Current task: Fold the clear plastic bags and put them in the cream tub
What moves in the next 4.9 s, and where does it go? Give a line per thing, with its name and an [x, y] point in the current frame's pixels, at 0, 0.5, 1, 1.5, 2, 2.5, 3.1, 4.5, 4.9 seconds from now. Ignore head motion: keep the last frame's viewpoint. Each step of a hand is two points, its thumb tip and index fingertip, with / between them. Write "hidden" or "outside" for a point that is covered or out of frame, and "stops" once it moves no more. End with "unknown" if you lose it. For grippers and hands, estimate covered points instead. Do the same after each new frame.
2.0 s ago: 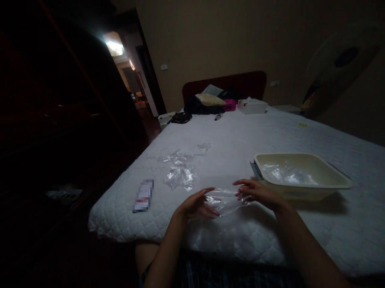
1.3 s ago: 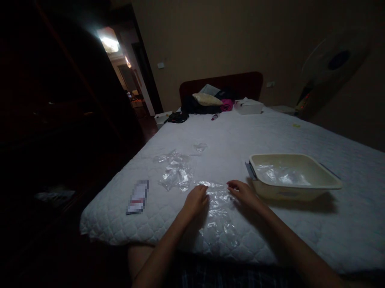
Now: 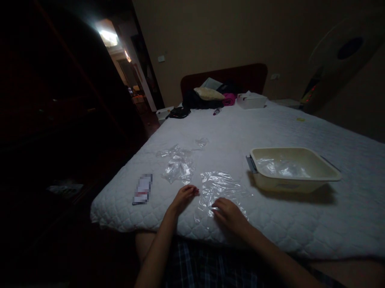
left hand: [194, 189]/[195, 189] [194, 191]/[194, 188] [202, 198]/[203, 193] [203, 197]/[204, 195] [205, 201]/[207, 196] [210, 209]/[213, 205] stops
right hand: [215, 211]/[212, 209] [199, 221]/[198, 222] [212, 199]/[209, 199] [226, 199]/[223, 195] [226, 201]/[222, 198] [225, 212]/[219, 208] [220, 225]/[216, 226] [215, 188]/[214, 189] [215, 186]/[214, 187]

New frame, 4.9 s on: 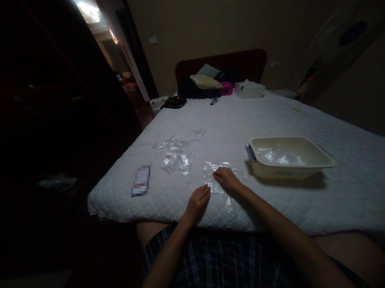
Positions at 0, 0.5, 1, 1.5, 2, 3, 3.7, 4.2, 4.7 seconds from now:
left hand: [208, 198]/[213, 193] [207, 198]/[212, 193] [215, 198]/[220, 194] [217, 200]/[221, 196] [217, 200]/[221, 196] [216, 199]/[220, 195] [215, 199]/[220, 195] [225, 200]/[230, 191] [226, 200]/[229, 193]
right hand: [215, 176]/[213, 176] [232, 192]/[227, 190] [236, 217]/[232, 214] [232, 192]/[229, 190] [220, 177]/[217, 175] [226, 176]/[223, 176] [250, 206]/[244, 204] [252, 209]/[244, 205] [247, 197]/[242, 195]

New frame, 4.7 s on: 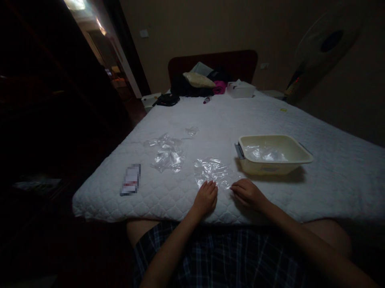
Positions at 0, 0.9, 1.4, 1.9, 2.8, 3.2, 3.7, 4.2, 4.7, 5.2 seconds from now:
left hand: [216, 196]/[219, 189] [216, 197]/[220, 190] [215, 197]/[221, 190] [215, 198]/[221, 191] [214, 197]/[219, 189] [215, 198]/[220, 191] [220, 199]/[222, 193] [243, 187]/[242, 187] [228, 173]/[229, 173] [222, 172]/[221, 173]
right hand: [235, 192]/[231, 190] [238, 199]/[232, 199] [221, 177]/[217, 176] [214, 175]/[211, 173] [212, 179]/[211, 179] [212, 176]/[210, 174] [245, 178]/[240, 173] [252, 177]/[248, 173] [240, 183]/[235, 177] [233, 173]/[229, 167]

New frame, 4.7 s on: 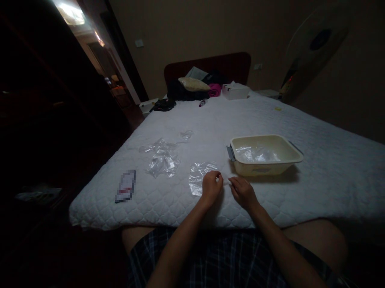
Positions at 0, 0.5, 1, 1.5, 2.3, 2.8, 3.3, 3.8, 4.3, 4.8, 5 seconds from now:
left hand: [220, 176]/[221, 175] [214, 175]/[213, 176] [215, 176]/[215, 177] [213, 178]/[214, 174] [188, 176]/[187, 178] [193, 173]/[193, 174] [193, 176]/[193, 173] [193, 176]/[192, 176] [192, 176]/[193, 174] [183, 175]/[182, 172] [186, 180]/[185, 180]
right hand: [232, 185]/[227, 179] [225, 176]/[221, 170] [225, 178]/[222, 173] [225, 177]/[223, 174] [222, 177]/[221, 175] [220, 170]/[219, 171] [220, 172]/[220, 170] [221, 172]/[221, 171] [224, 170]/[224, 168] [225, 174]/[225, 175] [224, 175]/[225, 181]

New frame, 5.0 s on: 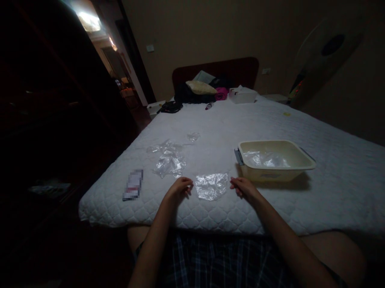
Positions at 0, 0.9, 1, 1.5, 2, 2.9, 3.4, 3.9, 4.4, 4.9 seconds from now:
clear plastic bag: [211, 186] [209, 186] [210, 187] [210, 187] [209, 186] [208, 189] [208, 191] [206, 190] [205, 192] [205, 194]
left hand: [193, 181]/[191, 182] [196, 185]/[195, 183] [197, 186]/[195, 184] [196, 186]/[194, 184] [196, 186]/[194, 183] [194, 188]/[192, 185] [195, 191]/[195, 188] [191, 196]/[190, 185] [191, 201]/[199, 193] [194, 206]/[199, 197]
right hand: [231, 178]/[232, 184] [224, 182]/[225, 182] [223, 182]/[225, 181] [224, 182]/[224, 178] [224, 177]/[223, 179] [224, 187]/[224, 184] [228, 190]/[223, 192] [226, 190]/[221, 188] [217, 200]/[212, 187] [219, 192]/[214, 188]

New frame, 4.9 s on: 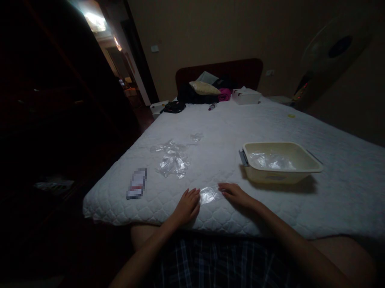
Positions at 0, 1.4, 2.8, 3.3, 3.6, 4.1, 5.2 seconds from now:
clear plastic bag: [209, 194] [211, 198] [207, 186] [206, 188] [206, 188] [208, 187] [216, 193]
left hand: [198, 206]/[203, 197] [204, 203]/[207, 198] [203, 189]/[202, 195] [200, 191]/[203, 185] [201, 194]/[205, 187] [202, 193]/[205, 189] [211, 188]/[210, 189]
right hand: [223, 193]/[218, 189] [220, 201]/[215, 197] [212, 198]/[208, 187] [210, 201]/[207, 187] [210, 200]/[207, 186] [211, 200]/[210, 182] [221, 187]/[217, 187]

